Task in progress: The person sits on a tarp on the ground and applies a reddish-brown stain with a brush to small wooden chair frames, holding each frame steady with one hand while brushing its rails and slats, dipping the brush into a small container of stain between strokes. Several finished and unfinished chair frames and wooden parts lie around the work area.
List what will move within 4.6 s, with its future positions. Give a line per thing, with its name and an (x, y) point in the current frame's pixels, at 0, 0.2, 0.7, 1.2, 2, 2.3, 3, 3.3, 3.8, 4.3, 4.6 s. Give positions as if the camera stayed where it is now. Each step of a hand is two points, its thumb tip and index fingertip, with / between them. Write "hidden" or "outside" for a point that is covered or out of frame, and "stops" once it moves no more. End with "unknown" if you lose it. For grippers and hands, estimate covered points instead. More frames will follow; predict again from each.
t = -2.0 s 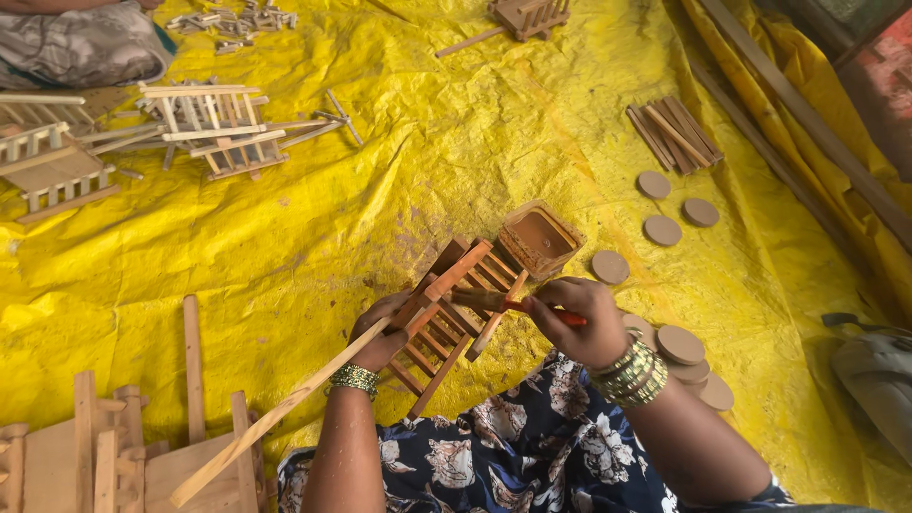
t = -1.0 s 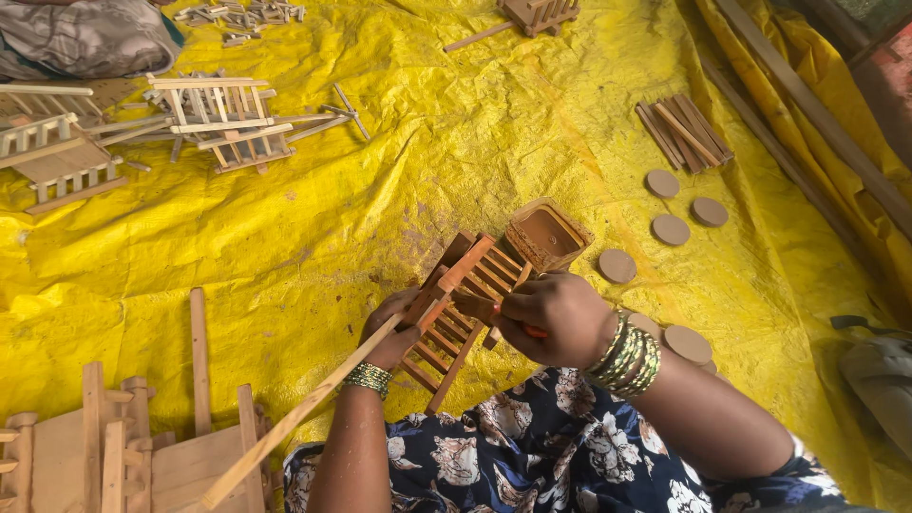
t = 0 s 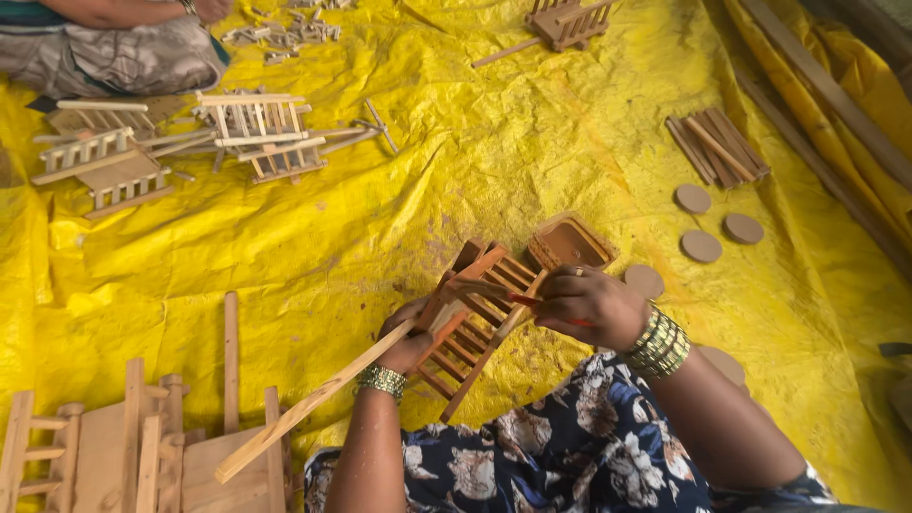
stained wooden slatted frame with long pole: (462, 319) (459, 320) (448, 327) stops
red-handled paintbrush: (516, 298) (511, 318) (514, 300) (516, 297) (518, 295) (516, 315) (539, 297) (524, 310) (524, 308) (537, 300) (523, 294)
left hand: (430, 335)/(435, 296) (427, 332)/(434, 296) (416, 342)/(420, 308) (400, 353)/(401, 322) (403, 355)/(403, 322) (407, 359)/(406, 323) stops
right hand: (540, 328)/(537, 316) (542, 352)/(542, 342) (538, 317)/(538, 310) (531, 322)/(534, 314) (532, 322)/(533, 312) (538, 336)/(539, 329) (556, 324)/(557, 312) (546, 323)/(544, 317) (545, 339)/(545, 327) (557, 330)/(556, 320) (552, 286)/(544, 294)

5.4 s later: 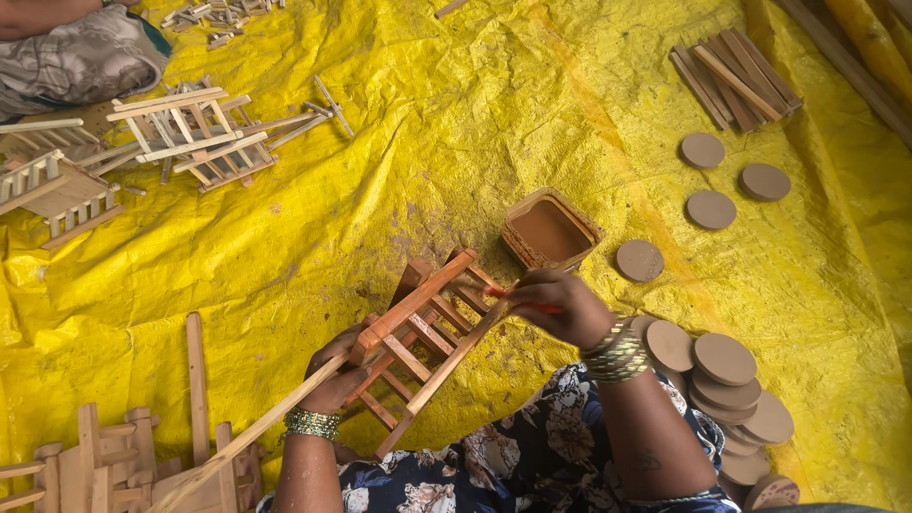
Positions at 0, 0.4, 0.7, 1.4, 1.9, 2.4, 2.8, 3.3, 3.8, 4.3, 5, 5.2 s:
red-handled paintbrush: (492, 292) (503, 281) (493, 302) (515, 288) (505, 298) (507, 261) (506, 281) (506, 303) (485, 306) (540, 241) (452, 323) (508, 288)
left hand: (373, 369)/(370, 333) (372, 369)/(369, 335) (373, 372)/(372, 341) (370, 370)/(368, 340) (372, 370)/(369, 336) (372, 367)/(369, 332) (376, 370)/(374, 334) (381, 367)/(379, 329) (384, 366)/(383, 329) (383, 365)/(380, 323) (389, 357)/(388, 315) (388, 352)/(387, 312)
right hand: (517, 314)/(511, 300) (523, 308)/(519, 291) (509, 318)/(505, 305) (532, 317)/(526, 304) (524, 313)/(517, 299) (522, 296)/(522, 285) (530, 301)/(526, 288) (525, 321)/(521, 310) (524, 312)/(516, 304) (552, 251)/(552, 248) (487, 322)/(479, 323) (531, 285)/(525, 286)

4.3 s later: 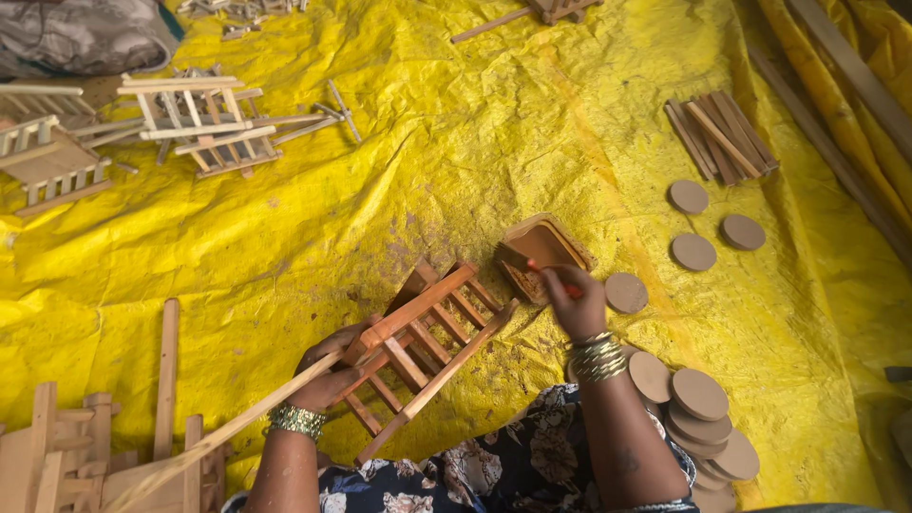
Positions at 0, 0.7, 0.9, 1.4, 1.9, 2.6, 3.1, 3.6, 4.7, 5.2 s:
stained wooden slatted frame with long pole: (408, 342) (410, 340) (406, 336) (409, 338) (408, 342) (410, 343) (409, 341) (412, 341) (424, 331) (425, 340)
red-handled paintbrush: (533, 265) (445, 334) (501, 307) (511, 336) (483, 352) (533, 349) (519, 343) (519, 332) (412, 211) (553, 315)
left hand: (367, 372)/(368, 329) (372, 365)/(375, 323) (372, 360)/(375, 320) (372, 364)/(377, 320) (373, 370)/(377, 327) (376, 371)/(378, 332) (374, 371)/(374, 330) (369, 363)/(380, 317) (408, 334)/(413, 307) (387, 352)/(396, 316)
right hand: (545, 276)/(544, 273) (480, 336)/(471, 338) (523, 305)/(517, 306) (553, 318)/(543, 327) (532, 325)/(521, 343) (584, 309)/(566, 333) (562, 292)/(550, 321) (563, 295)/(550, 315) (457, 221)/(446, 212) (592, 290)/(587, 304)

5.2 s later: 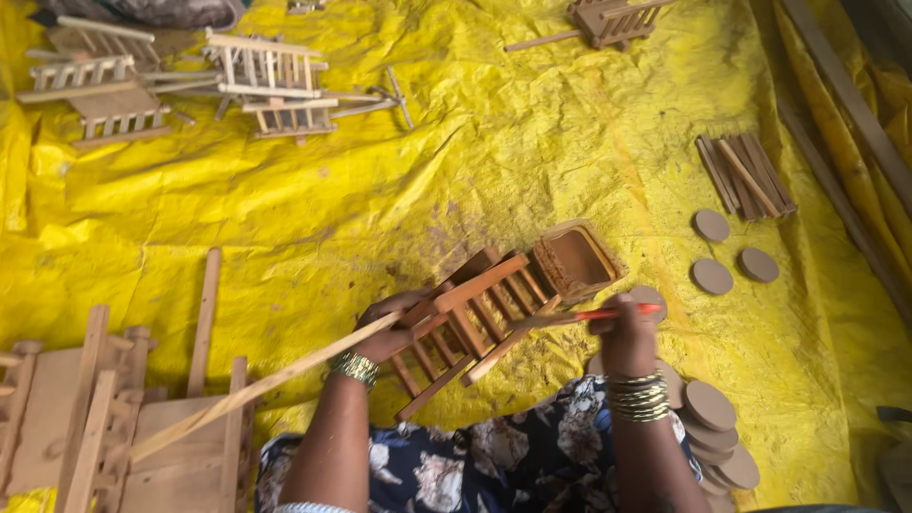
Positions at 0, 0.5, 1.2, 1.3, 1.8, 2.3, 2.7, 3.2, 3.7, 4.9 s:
stained wooden slatted frame with long pole: (456, 322) (449, 329) (473, 341) (473, 342) (474, 340) (476, 338) (475, 341) (473, 341) stops
red-handled paintbrush: (581, 315) (558, 321) (583, 333) (580, 337) (574, 354) (590, 360) (587, 367) (576, 380) (557, 384) (579, 364)
left hand: (418, 328)/(431, 295) (399, 345)/(412, 312) (416, 364)/(435, 334) (420, 364)/(439, 333) (422, 365)/(440, 332) (416, 364)/(442, 332) (424, 365)/(443, 332) (416, 367)/(439, 333) (426, 367)/(440, 332) (407, 364)/(421, 337)
right hand: (623, 296)/(616, 309) (598, 300)/(587, 311) (615, 301)/(602, 310) (612, 304)/(599, 316) (596, 356)/(595, 357) (616, 381)/(603, 367) (606, 384)/(597, 373) (609, 390)/(602, 388) (586, 396)/(581, 393) (632, 355)/(617, 365)

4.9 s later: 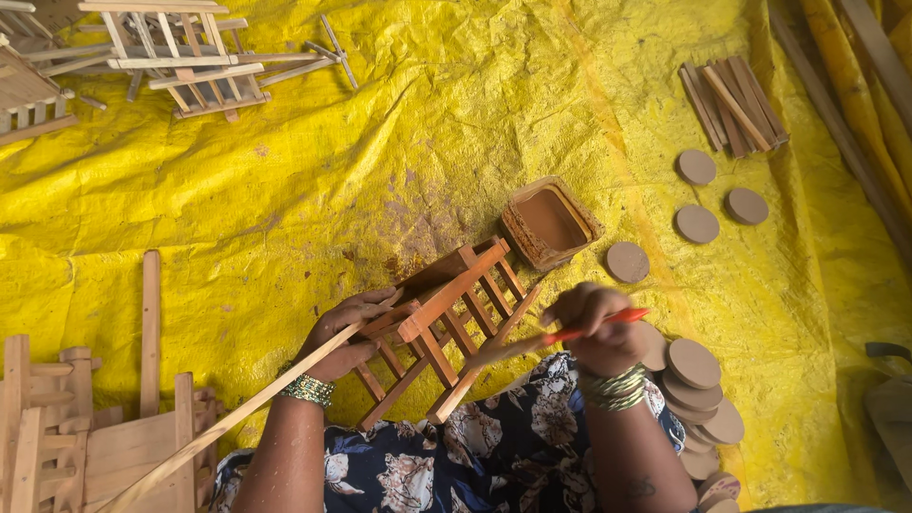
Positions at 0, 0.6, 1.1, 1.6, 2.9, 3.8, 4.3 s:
stained wooden slatted frame with long pole: (435, 319) (426, 318) (418, 312) (409, 311) (411, 315) (400, 282) (423, 284)
red-handled paintbrush: (550, 339) (526, 323) (547, 284) (554, 266) (543, 265) (451, 338) outside
left hand: (375, 349)/(384, 322) (370, 346)/(382, 311) (368, 341)/(375, 306) (362, 342)/(370, 306) (361, 345)/(368, 308) (365, 304)/(365, 270) (391, 299)/(404, 269)
right hand: (605, 326)/(590, 337) (573, 301)/(564, 313) (589, 269)/(578, 273) (591, 246)/(583, 253) (577, 255)/(567, 259) (483, 371)/(453, 355) outside

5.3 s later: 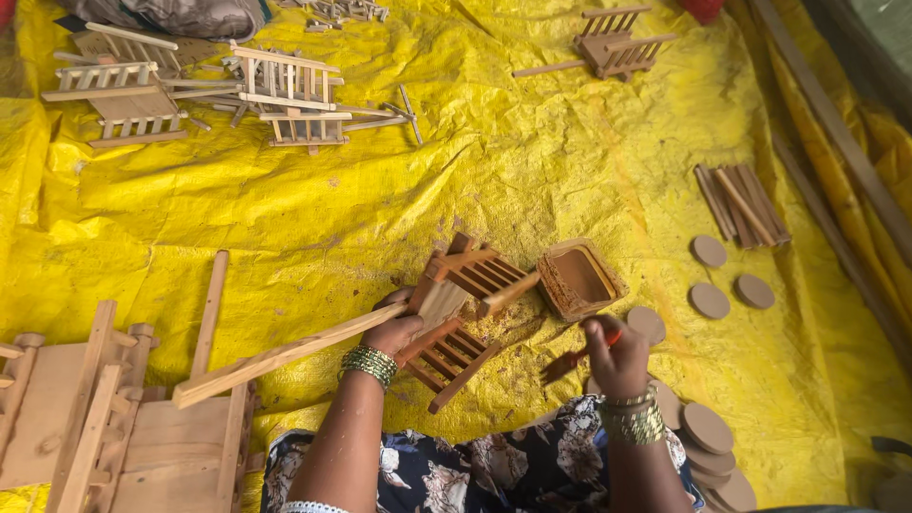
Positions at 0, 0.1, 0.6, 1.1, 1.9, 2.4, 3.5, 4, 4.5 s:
stained wooden slatted frame with long pole: (449, 313) (441, 308) (419, 311) (421, 317) (415, 320) (415, 321) (415, 321) (412, 314) (408, 317)
red-handled paintbrush: (579, 355) (574, 342) (553, 294) (520, 300) (547, 292) (538, 295) (541, 294) (539, 288) (594, 296)
left hand: (425, 319)/(434, 291) (417, 318)/(423, 294) (390, 317)/(393, 296) (389, 325)/(392, 298) (380, 328)/(382, 298) (380, 328)/(383, 299) (381, 329)/(383, 301) (379, 325)/(379, 297) (376, 327)/(374, 304)
right hand: (589, 318)/(585, 318) (602, 310)/(590, 315) (594, 295)/(575, 298) (535, 311)/(528, 309) (557, 293)/(552, 294) (574, 296)/(557, 300) (550, 300)/(546, 299) (564, 299)/(557, 296) (607, 291)/(611, 297)

